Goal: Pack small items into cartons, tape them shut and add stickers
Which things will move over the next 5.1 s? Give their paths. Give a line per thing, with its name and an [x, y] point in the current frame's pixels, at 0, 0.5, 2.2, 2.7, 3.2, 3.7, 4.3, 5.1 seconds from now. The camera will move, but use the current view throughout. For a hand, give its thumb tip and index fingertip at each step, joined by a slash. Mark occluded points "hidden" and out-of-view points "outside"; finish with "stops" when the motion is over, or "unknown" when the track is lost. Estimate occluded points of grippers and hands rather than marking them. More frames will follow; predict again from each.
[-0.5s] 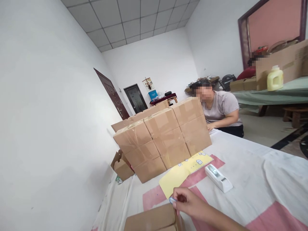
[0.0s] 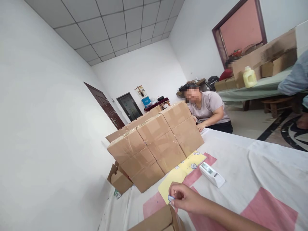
small brown cardboard carton: hidden outside [158, 230] outside outside [291, 202] [236, 140] [197, 139]
blue-edged white sticker: [171, 199] [175, 206] [177, 207] hidden hidden hidden [256, 151] [256, 151]
right hand: [169, 206]/[175, 201] [183, 215]/[180, 208] outside/[177, 214] outside/[175, 227] outside/[190, 229] outside [264, 161]/[268, 158] [201, 201]/[201, 205]

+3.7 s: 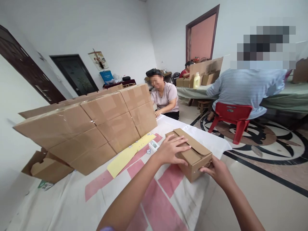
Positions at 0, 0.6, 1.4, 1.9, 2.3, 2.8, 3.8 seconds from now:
small brown cardboard carton: [189, 154] [176, 122] [150, 120] hidden hidden hidden hidden
blue-edged white sticker: [127, 203] [127, 203] [127, 203] [128, 201] [139, 143] [143, 142] [143, 142]
left hand: [189, 166]/[191, 147] [177, 130]/[176, 118] [111, 195]/[115, 188] stops
right hand: [199, 166]/[203, 158] [187, 135]/[190, 134] [143, 167]/[142, 169] [123, 199]/[123, 203] [136, 144]/[135, 142] [148, 150]/[148, 149] [148, 149]/[148, 150]

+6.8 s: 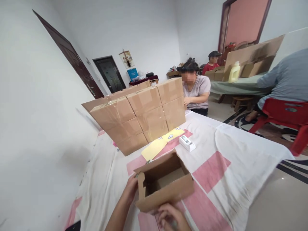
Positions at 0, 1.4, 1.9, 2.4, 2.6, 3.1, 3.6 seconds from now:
small brown cardboard carton: [164, 182] [154, 181] [152, 179] [160, 179] stops
small white and green drink carton: hidden [161, 177] [159, 189] [168, 186] [168, 186] hidden hidden
left hand: [145, 176]/[144, 173] [147, 208]/[138, 198] [146, 203]/[134, 197] [148, 205]/[142, 193] [147, 211]/[150, 184] [141, 195]/[149, 181] [146, 196]/[153, 183]
right hand: [161, 221]/[160, 215] [161, 181]/[161, 173] [147, 184]/[152, 182] unknown

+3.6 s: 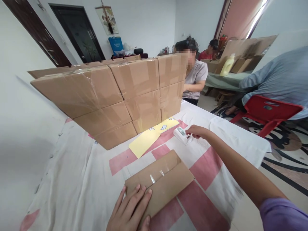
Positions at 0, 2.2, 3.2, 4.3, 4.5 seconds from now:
small brown cardboard carton: [159, 186] [159, 186] [163, 199] [174, 198] [175, 200]
strip of clear tape: hidden [189, 140] [182, 158] [171, 172] [171, 176]
left hand: [141, 209]/[150, 192] [141, 206]/[150, 192] outside/[174, 219] [176, 221]/[175, 206] [174, 213]/[172, 193]
right hand: [184, 134]/[188, 135] [190, 140]/[192, 145] [182, 160]/[189, 167] [174, 182]/[180, 180] [175, 183]/[178, 182]

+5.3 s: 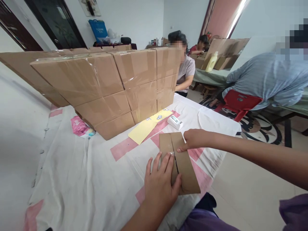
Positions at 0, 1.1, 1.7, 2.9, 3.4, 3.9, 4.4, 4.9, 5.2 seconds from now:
small brown cardboard carton: [178, 164] [176, 159] [172, 154] [172, 151] [173, 150] [177, 152] [177, 152] [177, 152] [180, 155]
blue-edged white sticker: hidden hidden hidden [160, 113] [161, 113] [167, 116] [176, 121] [180, 128] [179, 135]
left hand: [177, 173]/[174, 156] [176, 169]/[174, 154] [170, 169]/[171, 157] [165, 164]/[170, 160] [164, 165]/[171, 160] [167, 121]/[165, 117] [163, 116]/[160, 113] [178, 140]/[170, 127] [184, 165]/[172, 141]
right hand: [178, 153]/[188, 145] [182, 157]/[181, 147] [169, 113]/[168, 115] [161, 115]/[160, 115] [163, 115]/[163, 117] unknown

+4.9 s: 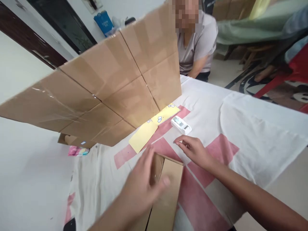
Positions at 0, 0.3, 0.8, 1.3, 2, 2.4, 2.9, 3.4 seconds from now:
blue-edged white sticker: [177, 142] [173, 156] [171, 171] stops
left hand: [164, 168]/[157, 145] [169, 211]/[157, 167] outside/[159, 178] outside/[160, 176] outside/[160, 176] outside/[160, 175] [169, 230]/[160, 176] outside/[159, 177]
right hand: [177, 143]/[176, 145] [174, 155]/[172, 158] [173, 169]/[172, 174] [175, 172]/[176, 177] [174, 171]/[176, 177] [174, 172]/[177, 177] [175, 173]/[173, 176] [185, 175]/[181, 181]

